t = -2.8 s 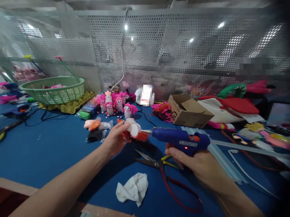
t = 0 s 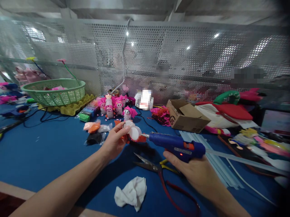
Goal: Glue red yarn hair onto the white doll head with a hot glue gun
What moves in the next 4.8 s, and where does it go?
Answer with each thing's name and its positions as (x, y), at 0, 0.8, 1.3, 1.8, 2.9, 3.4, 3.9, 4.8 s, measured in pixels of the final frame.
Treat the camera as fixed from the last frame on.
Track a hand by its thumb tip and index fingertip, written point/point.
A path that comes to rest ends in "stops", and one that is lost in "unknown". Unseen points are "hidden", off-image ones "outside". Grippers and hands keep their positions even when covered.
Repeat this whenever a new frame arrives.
right hand: (166, 153)/(162, 154) (169, 155)/(164, 151) (172, 154)/(163, 151) (166, 151)/(163, 151) (167, 154)/(161, 151) (170, 155)/(164, 151) (172, 155)/(167, 151) (166, 150)/(163, 152)

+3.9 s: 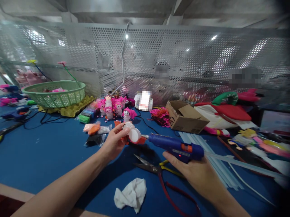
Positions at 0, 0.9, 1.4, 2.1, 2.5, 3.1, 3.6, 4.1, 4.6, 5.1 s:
white doll head with red yarn hair: (133, 134) (134, 136) (134, 135) (131, 131) (131, 131) (146, 165) (147, 181) (147, 176) (139, 147) (138, 138)
blue hot glue gun: (176, 146) (177, 144) (184, 144) (180, 132) (167, 133) (164, 133) (161, 134) stops
red yarn strand: hidden hidden hidden hidden hidden hidden hidden (150, 143) (166, 132) (152, 142)
left hand: (130, 128)/(132, 123) (132, 132)/(135, 127) (131, 130)/(136, 127) (127, 126)/(131, 124) (128, 126)/(129, 124) (143, 163)/(149, 146) (144, 179)/(155, 161) (142, 172)/(151, 155) (138, 142)/(143, 134) (136, 133)/(141, 133)
right hand: (171, 156)/(166, 152) (165, 151)/(162, 153) (169, 151)/(165, 150) (170, 137)/(171, 144) (165, 135)/(168, 142) (152, 127)/(151, 131) (147, 139)/(148, 142) (150, 137)/(148, 145) (167, 124)/(169, 127) (155, 144)/(151, 144)

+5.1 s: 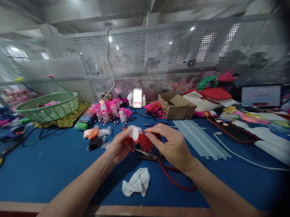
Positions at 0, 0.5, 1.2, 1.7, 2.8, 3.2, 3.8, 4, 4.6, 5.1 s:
red yarn strand: (145, 133) (144, 138) (144, 139) (143, 139) (142, 139) stops
right hand: (148, 134)/(145, 135) (148, 136)/(144, 136) (148, 136)/(144, 137) (148, 137)/(142, 137) (149, 137)/(140, 136) (149, 136)/(141, 134) (148, 137)/(141, 135) (148, 137)/(141, 134) (147, 138)/(139, 135) (146, 139)/(139, 136)

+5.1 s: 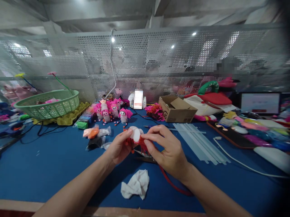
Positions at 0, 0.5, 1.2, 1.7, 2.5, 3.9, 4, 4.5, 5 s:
white doll head with red yarn hair: (136, 135) (136, 135) (136, 135) (139, 156) (143, 163) (137, 136) stops
left hand: (133, 129)/(137, 130) (133, 129)/(138, 130) (133, 130)/(138, 130) (134, 149)/(145, 140) (138, 159)/(149, 146) (134, 131)/(139, 130) stops
right hand: (148, 140)/(140, 137) (151, 139)/(144, 136) (150, 140)/(143, 137) (149, 128)/(148, 135) (144, 133)/(146, 136) (149, 137)/(145, 139) (149, 138)/(145, 139) (150, 137)/(146, 138) (149, 138)/(143, 139)

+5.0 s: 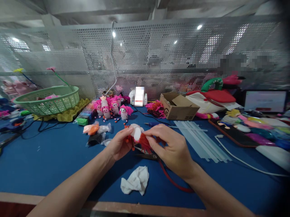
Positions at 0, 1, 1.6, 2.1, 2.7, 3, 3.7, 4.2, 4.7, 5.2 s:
white doll head with red yarn hair: (137, 133) (137, 134) (136, 133) (136, 133) (136, 133) (136, 133) (136, 133) (135, 133) (135, 147) (139, 158)
left hand: (134, 128)/(138, 126) (134, 128)/(138, 127) (134, 127)/(138, 127) (133, 128)/(138, 127) (133, 127)/(138, 127) (133, 127)/(138, 127) (133, 127)/(138, 126) (132, 127)/(138, 126) (130, 143)/(144, 136) (134, 152)/(148, 144)
right hand: (150, 136)/(144, 136) (151, 137)/(142, 133) (150, 137)/(142, 135) (149, 137)/(141, 136) (151, 136)/(143, 135) (151, 137)/(144, 135) (150, 136)/(142, 133) (149, 138)/(142, 136) (150, 122)/(147, 130) (141, 131)/(145, 138)

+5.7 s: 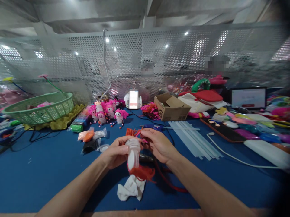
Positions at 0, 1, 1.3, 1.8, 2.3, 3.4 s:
white doll head with red yarn hair: (133, 154) (132, 138) stops
red yarn strand: (140, 134) (140, 141) (139, 142) (139, 143) (138, 143) (137, 143)
left hand: (129, 149)/(140, 141) (129, 133)/(132, 131) stops
right hand: (140, 132)/(142, 134) (144, 138)/(139, 140) (144, 139)/(139, 140) (144, 139)/(138, 139) stops

